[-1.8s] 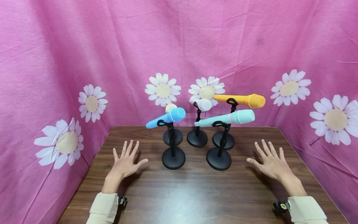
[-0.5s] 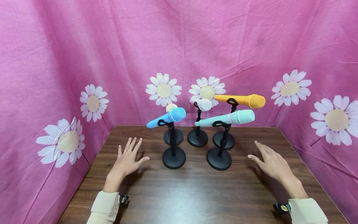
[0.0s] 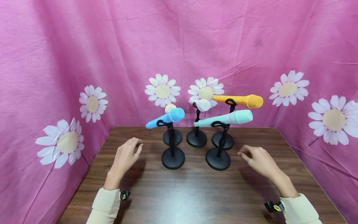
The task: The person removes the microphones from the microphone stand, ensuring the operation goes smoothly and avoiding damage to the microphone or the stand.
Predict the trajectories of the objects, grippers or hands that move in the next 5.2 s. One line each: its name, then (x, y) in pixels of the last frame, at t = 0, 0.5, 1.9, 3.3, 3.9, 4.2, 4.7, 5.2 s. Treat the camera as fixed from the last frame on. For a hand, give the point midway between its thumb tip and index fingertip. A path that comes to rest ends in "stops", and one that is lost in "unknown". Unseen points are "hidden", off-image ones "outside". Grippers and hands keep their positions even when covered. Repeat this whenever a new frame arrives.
blue microphone: (167, 118) (167, 118) (167, 118) (179, 122) (187, 126) stops
black microphone stand: (172, 148) (172, 148) (172, 148) (180, 155) (186, 158) stops
left hand: (143, 145) (151, 139) (165, 118) (179, 127) (187, 132) (189, 132) (187, 133) (187, 134)
right hand: (244, 156) (221, 157) (178, 140) (179, 148) (188, 152) (189, 153) stops

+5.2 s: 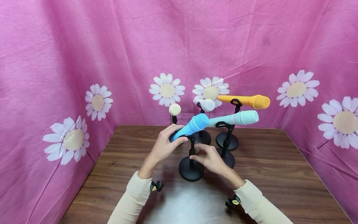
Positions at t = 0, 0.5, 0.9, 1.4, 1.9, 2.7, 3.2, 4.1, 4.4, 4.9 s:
blue microphone: (190, 128) (188, 130) (184, 135) (184, 138) (184, 137) (186, 138) (186, 138) (186, 129) stops
left hand: (190, 134) (190, 136) (190, 137) (189, 140) (189, 136) (193, 131) (195, 131) (194, 123) stops

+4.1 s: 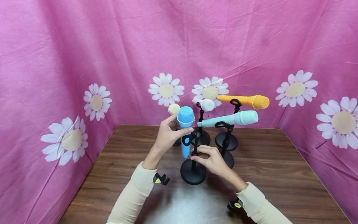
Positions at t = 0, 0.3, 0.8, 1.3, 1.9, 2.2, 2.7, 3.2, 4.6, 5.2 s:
blue microphone: (186, 129) (185, 129) (184, 130) (184, 133) (185, 132) (185, 128) (183, 123) (181, 114) (155, 107) (144, 116)
left hand: (193, 123) (193, 122) (193, 124) (193, 127) (194, 124) (193, 121) (191, 111) (189, 100) (158, 91) (152, 103)

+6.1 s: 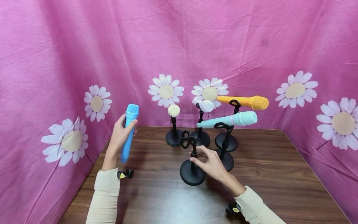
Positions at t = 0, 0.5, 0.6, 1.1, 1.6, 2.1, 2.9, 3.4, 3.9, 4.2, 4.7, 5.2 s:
blue microphone: (129, 132) (125, 140) (124, 142) (122, 148) (119, 154) (119, 159) (118, 161) stops
left hand: (137, 118) (133, 126) (132, 128) (128, 137) (124, 145) (125, 149) (126, 149) (126, 148) (131, 136) (143, 131) (175, 130) (191, 139)

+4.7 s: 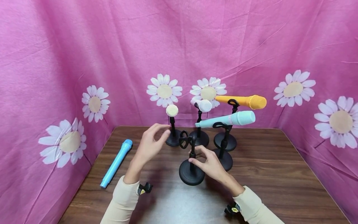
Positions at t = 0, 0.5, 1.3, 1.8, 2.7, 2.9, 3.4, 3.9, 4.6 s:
left hand: (173, 130) (189, 139) (189, 138) (190, 139) (190, 138) (190, 138) (189, 138) (189, 138) (189, 142)

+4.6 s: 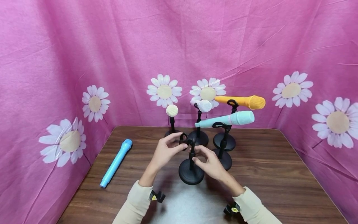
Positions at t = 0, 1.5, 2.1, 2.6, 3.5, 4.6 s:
left hand: (189, 141) (189, 150) stops

